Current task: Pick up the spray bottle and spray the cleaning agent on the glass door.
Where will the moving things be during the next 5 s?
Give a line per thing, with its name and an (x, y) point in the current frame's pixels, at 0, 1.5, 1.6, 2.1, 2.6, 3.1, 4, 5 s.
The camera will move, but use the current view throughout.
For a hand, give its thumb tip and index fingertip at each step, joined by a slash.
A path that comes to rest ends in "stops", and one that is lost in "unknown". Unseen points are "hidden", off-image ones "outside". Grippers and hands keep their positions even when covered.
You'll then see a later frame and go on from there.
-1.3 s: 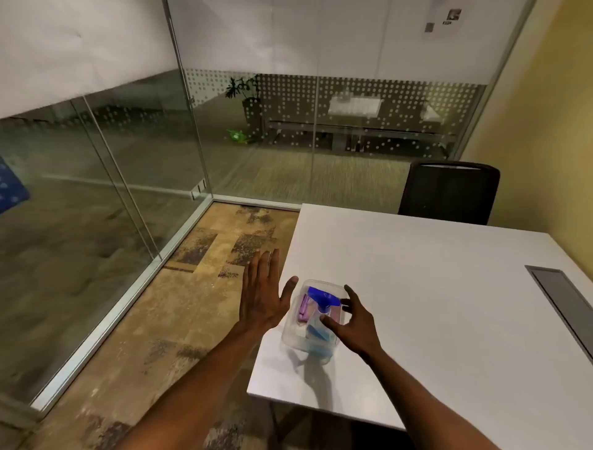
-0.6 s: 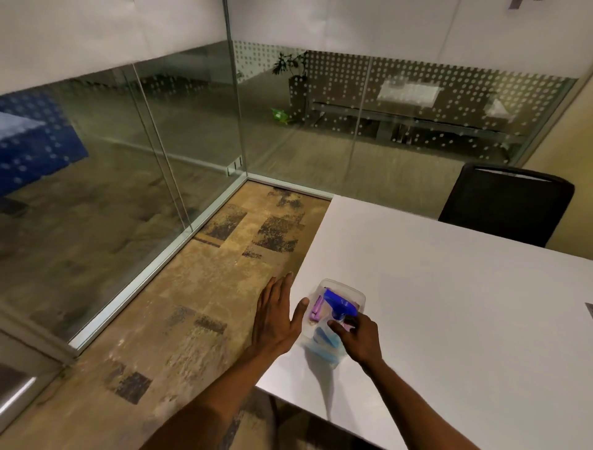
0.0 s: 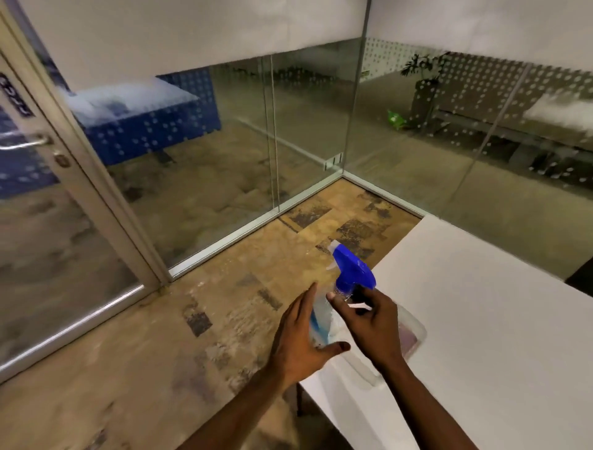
clear spray bottle with blue trigger head: (335, 299) outside outside outside outside outside outside outside
left hand: (352, 345)/(315, 280) outside outside outside outside outside outside outside
right hand: (330, 296)/(341, 286) outside outside outside outside outside outside outside

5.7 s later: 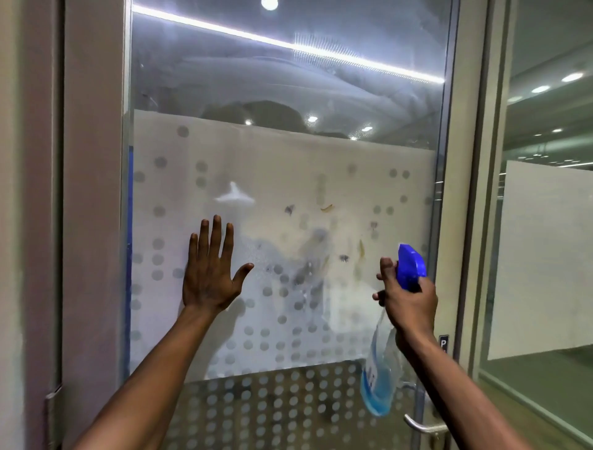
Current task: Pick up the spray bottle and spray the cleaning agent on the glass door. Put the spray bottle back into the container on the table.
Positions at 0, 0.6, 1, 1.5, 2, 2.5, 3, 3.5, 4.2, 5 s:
clear spray bottle with blue trigger head: (391, 332) (393, 325) (417, 378) outside outside hidden hidden hidden hidden hidden
left hand: (249, 262)/(225, 225) (250, 262)/(224, 224) (300, 303)/(277, 263) (445, 400)/(414, 350) outside unknown
right hand: (386, 257)/(388, 271) (380, 246)/(379, 253) (400, 294)/(398, 299) (484, 359)/(486, 359) outside unknown

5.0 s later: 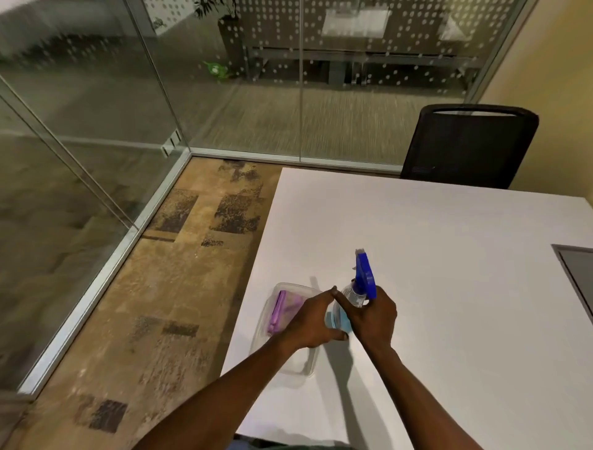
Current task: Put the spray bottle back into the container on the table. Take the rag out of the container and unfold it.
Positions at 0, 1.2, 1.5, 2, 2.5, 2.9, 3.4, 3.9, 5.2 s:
purple checked rag: (286, 312) (292, 311) (290, 310) (283, 328) (270, 332) (204, 338) (14, 442) outside outside
left hand: (349, 335)/(336, 290) (270, 329)/(270, 309) (263, 341)/(260, 318) (265, 341)/(256, 317) (243, 333)/(244, 317) (170, 335)/(190, 323) outside outside unknown
right hand: (337, 292)/(354, 290) (287, 324)/(291, 306) (278, 320)/(289, 294) (278, 329)/(285, 313) (265, 314)/(268, 304) (196, 310)/(208, 306) outside/(9, 429) outside outside

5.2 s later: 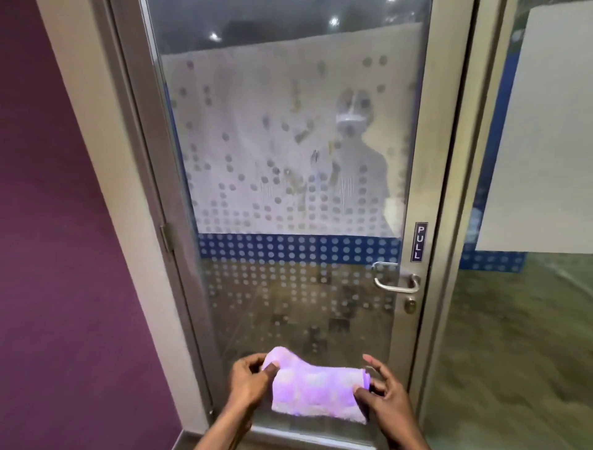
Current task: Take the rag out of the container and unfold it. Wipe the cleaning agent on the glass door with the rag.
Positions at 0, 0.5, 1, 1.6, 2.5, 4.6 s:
purple checked rag: (317, 388) (291, 339) (297, 276) (312, 265) (303, 199) (334, 140)
left hand: (279, 368)/(279, 365) (291, 317)/(302, 307) (293, 283)/(295, 283) (278, 265)/(281, 260) (250, 186)/(246, 166) (253, 189)/(240, 164)
right hand: (359, 400)/(359, 366) (306, 358)/(327, 344) (309, 272)/(300, 274) (324, 262)/(319, 264) (283, 206)/(299, 216) (313, 126)/(348, 106)

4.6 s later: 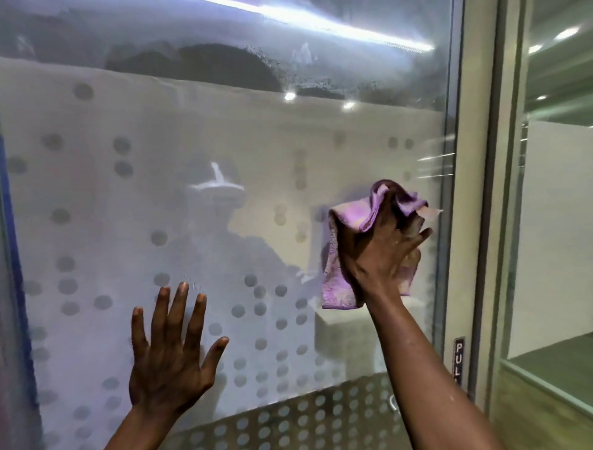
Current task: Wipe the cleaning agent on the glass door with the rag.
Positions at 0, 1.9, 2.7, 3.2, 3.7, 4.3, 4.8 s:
purple checked rag: (372, 241) (230, 188) (273, 279) (274, 305) (277, 272) (280, 280) (271, 286)
left hand: (221, 336)/(197, 290) (215, 331)/(178, 294) (214, 331)/(207, 298) (210, 338)/(206, 297) (210, 316)/(200, 274) (196, 286)/(205, 243) (202, 273)/(200, 223)
right hand: (336, 219)/(387, 194) (194, 267)/(211, 202) (263, 276)/(282, 234) (265, 287)/(299, 246) (257, 267)/(279, 207) (271, 267)/(245, 252) (246, 314)/(223, 291)

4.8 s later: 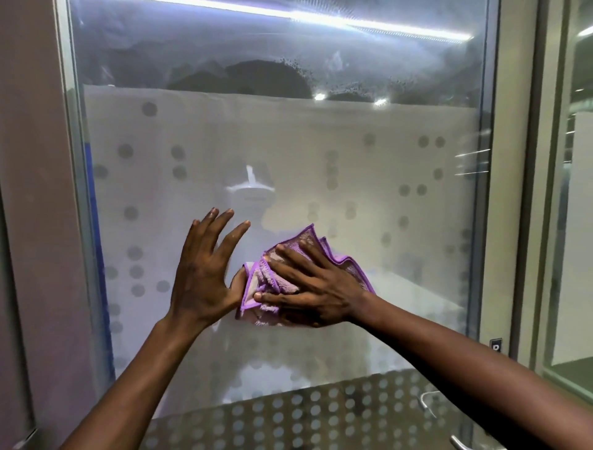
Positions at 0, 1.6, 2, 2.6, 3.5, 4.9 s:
purple checked rag: (304, 278) (259, 201) (246, 158) (232, 165) (389, 166) (354, 319)
left hand: (244, 264)/(242, 220) (220, 221)/(195, 185) (223, 230)/(175, 186) (196, 209)/(167, 169) (219, 211)/(200, 161) (253, 226)/(234, 182)
right hand: (282, 302)/(262, 281) (234, 237)/(209, 200) (213, 176)/(211, 133) (201, 184)/(191, 139) (361, 153)/(391, 124) (334, 331)/(333, 300)

